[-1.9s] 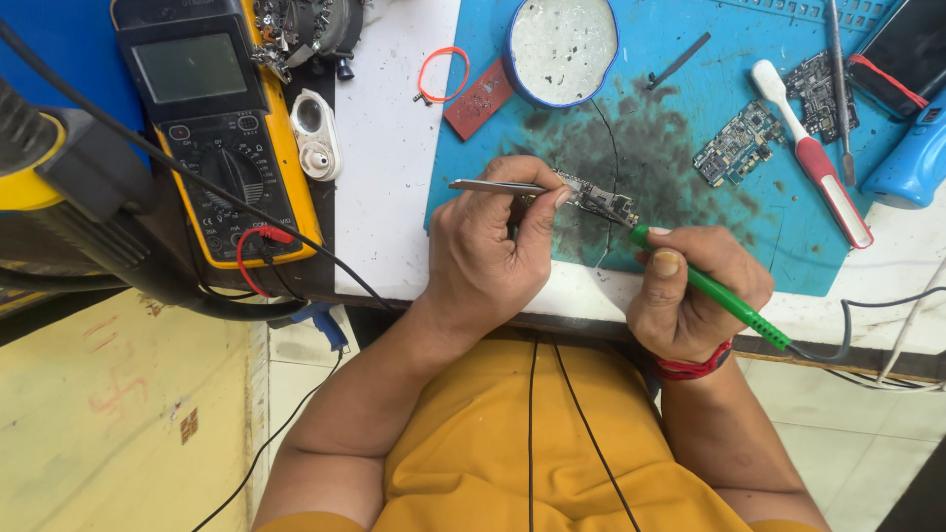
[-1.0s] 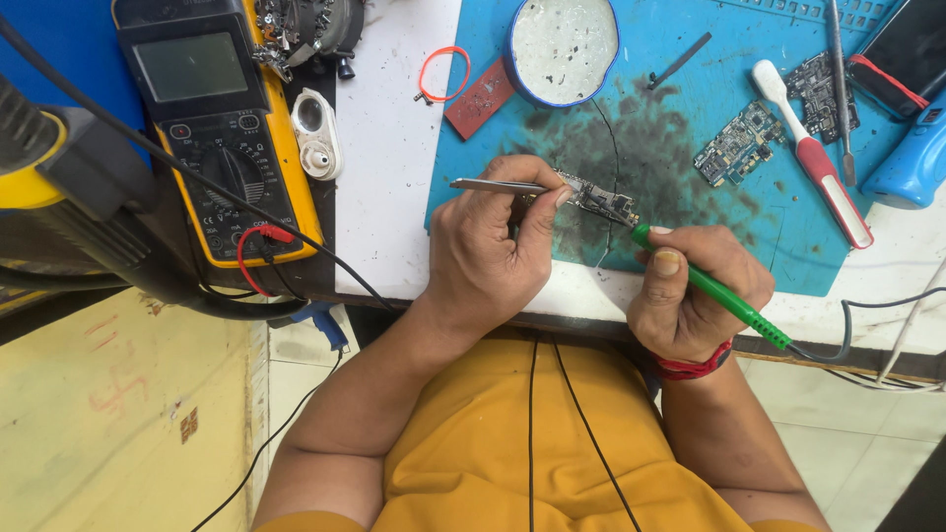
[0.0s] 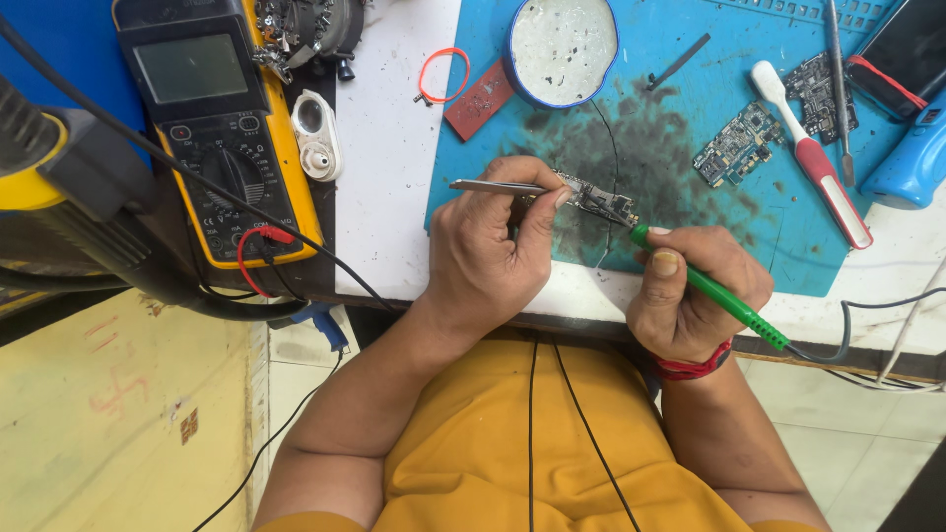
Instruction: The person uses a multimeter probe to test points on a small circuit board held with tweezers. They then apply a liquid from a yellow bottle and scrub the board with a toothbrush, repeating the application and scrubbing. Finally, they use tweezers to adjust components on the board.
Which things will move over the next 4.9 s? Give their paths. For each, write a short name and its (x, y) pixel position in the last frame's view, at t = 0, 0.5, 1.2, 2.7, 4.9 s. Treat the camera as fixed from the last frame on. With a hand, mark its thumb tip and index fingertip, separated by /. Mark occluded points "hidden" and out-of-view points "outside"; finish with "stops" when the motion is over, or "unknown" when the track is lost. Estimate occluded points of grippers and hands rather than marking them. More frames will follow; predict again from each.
green soldering iron: (696, 278) (696, 278) (729, 276) hidden hidden
metal tweezers: (510, 188) (510, 187) (506, 182) (495, 202) (719, 10)
narrow circuit board: (594, 198) (595, 197) (597, 198) (619, 217) (619, 217)
red and white toothbrush: (810, 154) (810, 154) (810, 154) (810, 154) (762, 231)
left hand: (562, 188)/(547, 185) (561, 187)/(545, 184) (561, 186)/(546, 183) (582, 248)/(580, 234) (531, 14)/outside
right hand: (663, 241)/(661, 238) (661, 240)/(659, 237) (697, 246)/(695, 225) unknown

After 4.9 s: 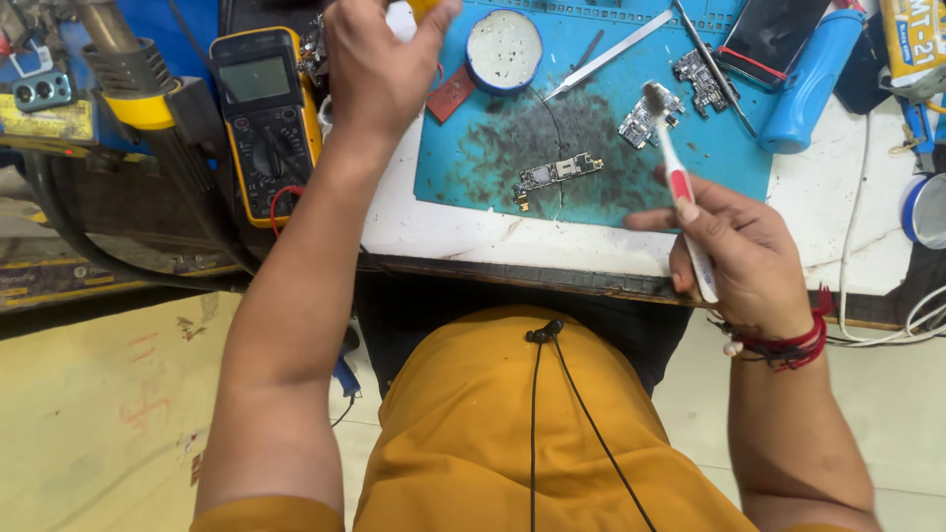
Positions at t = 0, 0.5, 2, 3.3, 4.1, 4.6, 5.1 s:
narrow circuit board: (559, 173) (559, 173) (559, 173) (536, 142) (546, 154) stops
red and white toothbrush: (681, 189) (642, 229) (621, 211) (586, 152) (581, 186) (584, 166) (596, 183)
yellow squeeze bottle: (424, 9) (517, 101) hidden hidden hidden hidden hidden
left hand: (468, 22)/(432, 7) (477, 84)/(488, 57) (436, 44)/(395, 13) (526, 192)/(518, 161) (557, 204)/(555, 92) (556, 203)/(553, 98) (554, 206)/(554, 105)
right hand: (694, 205)/(665, 177) (659, 235)/(619, 219) (628, 232)/(624, 195) (595, 192)/(588, 154) (614, 211)/(585, 179) (612, 197)/(580, 172) (621, 200)/(598, 178)

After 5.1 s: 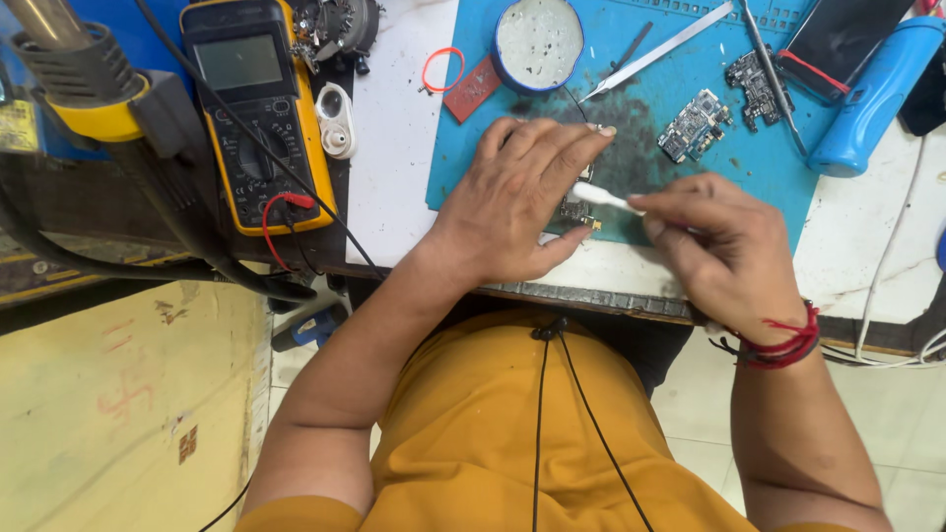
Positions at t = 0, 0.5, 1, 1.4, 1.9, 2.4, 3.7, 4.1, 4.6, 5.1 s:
narrow circuit board: (581, 182) (586, 177) (584, 175) (582, 177) (588, 174) (585, 176) (595, 178) (594, 172) (580, 168) (546, 165)
red and white toothbrush: (633, 207) (621, 209) (614, 212) (612, 219) (615, 214) (616, 206) (671, 174) (630, 194) (577, 180) (673, 185)
left hand: (586, 232)/(602, 125) (590, 229)/(589, 152) (590, 227)/(588, 151) (589, 227)/(586, 150) (589, 231)/(587, 152) (590, 229)/(586, 151) (552, 185)/(569, 109) (573, 184)/(576, 83) (575, 187)/(570, 88) (530, 188)/(536, 136)
right hand: (660, 230)/(638, 205) (653, 228)/(624, 205) (659, 227)/(625, 206) (661, 236)/(624, 214) (663, 234)/(628, 215) (649, 222)/(621, 201) (677, 188)/(676, 158) (643, 206)/(630, 191) (606, 197)/(591, 183) (681, 207)/(672, 179)

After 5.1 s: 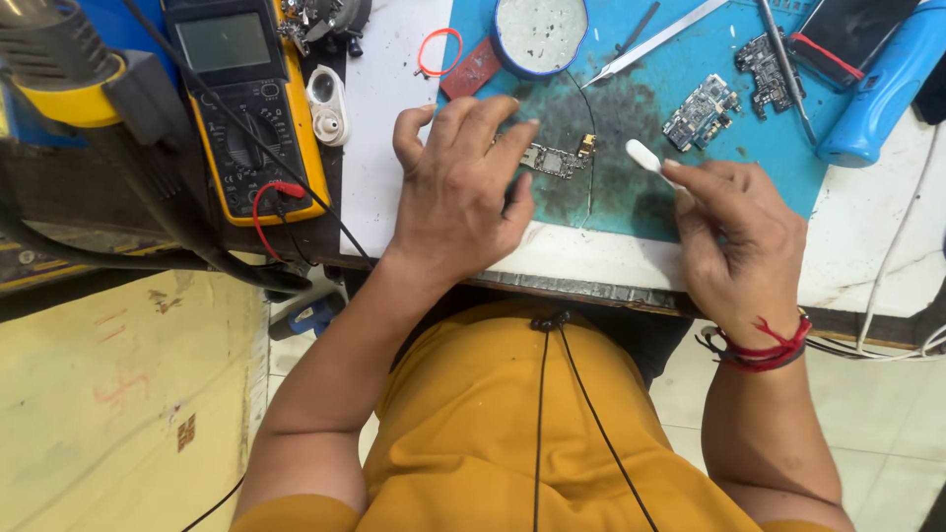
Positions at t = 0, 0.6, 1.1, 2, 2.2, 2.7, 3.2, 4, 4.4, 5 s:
narrow circuit board: (544, 158) (568, 186) (565, 186) (566, 187) (563, 186) (565, 173) stops
red and white toothbrush: (674, 180) (593, 198) (585, 201) (631, 193) (591, 198) (653, 200) (656, 199) (614, 212) (612, 212) (603, 213)
yellow squeeze bottle: hidden hidden hidden hidden hidden hidden hidden (509, 135) (508, 130) (485, 66)
left hand: (528, 182)/(533, 128) (547, 200)/(545, 179) (548, 197)/(547, 178) (544, 204)/(547, 181) (544, 196)/(547, 178) (478, 109)/(446, 38) outside (490, 119)/(492, 99) (485, 113)/(484, 95) (476, 105)/(480, 100)
right hand: (682, 202)/(673, 173) (623, 215)/(603, 190) (614, 216)/(592, 199) (638, 202)/(633, 180) (618, 213)/(600, 191) (647, 198)/(651, 181) (654, 201)/(661, 184) (617, 226)/(600, 193) (614, 226)/(599, 194) (605, 224)/(588, 194)

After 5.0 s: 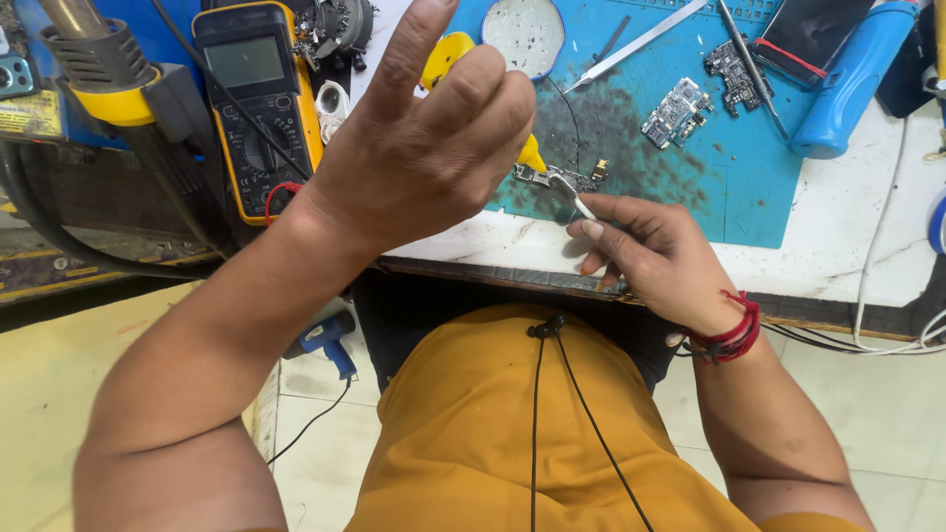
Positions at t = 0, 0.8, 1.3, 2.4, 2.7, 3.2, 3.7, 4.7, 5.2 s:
red and white toothbrush: (593, 219) (593, 213) (630, 206) (619, 215) (616, 216) (614, 215) (621, 216) (597, 224) (624, 222)
yellow squeeze bottle: (470, 81) (470, 74) (470, 85) (484, 146) (495, 137) (498, 134) (487, 131) (511, 142) (404, 12)
left hand: (463, 115)/(467, 111) (455, 109)/(465, 99) (487, 113)/(484, 98) (451, 138)/(471, 107) (461, 110)/(458, 99) (464, 104)/(459, 105) (462, 104)/(454, 97) (472, 120)/(479, 106) (432, 17)/outside
right hand: (594, 228)/(578, 202) (596, 223)/(579, 196) (627, 212)/(611, 184) (620, 224)/(603, 195) (614, 226)/(598, 192) (614, 227)/(599, 194) (619, 226)/(605, 191) (598, 232)/(581, 201) (626, 231)/(610, 196)

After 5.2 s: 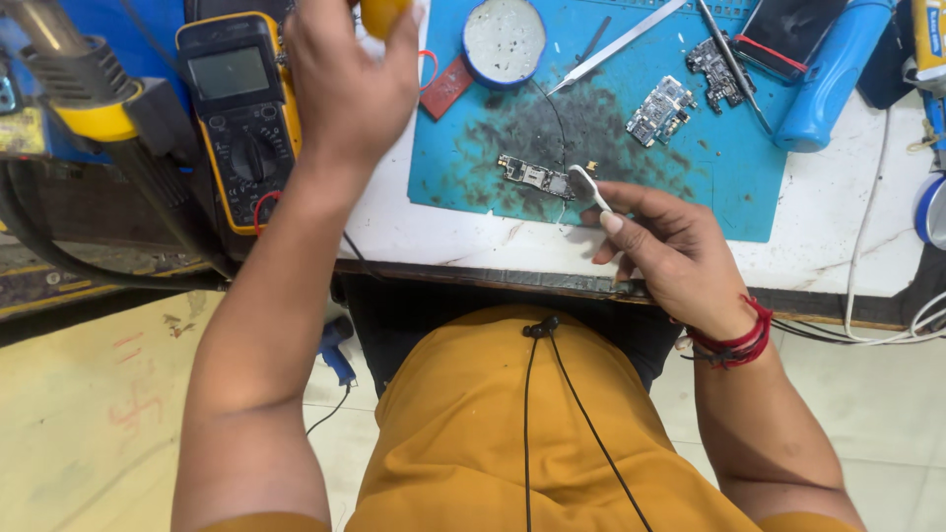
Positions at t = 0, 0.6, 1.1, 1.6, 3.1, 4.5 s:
red and white toothbrush: (609, 213) (585, 190) (577, 185) (555, 188) (562, 173) (551, 191)
left hand: (412, 19)/outside (488, 149)/(479, 118) (522, 192)/(522, 168) (523, 193)/(524, 172) (514, 205)/(507, 161) (519, 203)/(516, 169)
right hand: (610, 222)/(595, 188) (596, 209)/(586, 182) (597, 208)/(577, 187) (588, 203)/(566, 183) (582, 201)/(560, 177) (577, 219)/(556, 190)

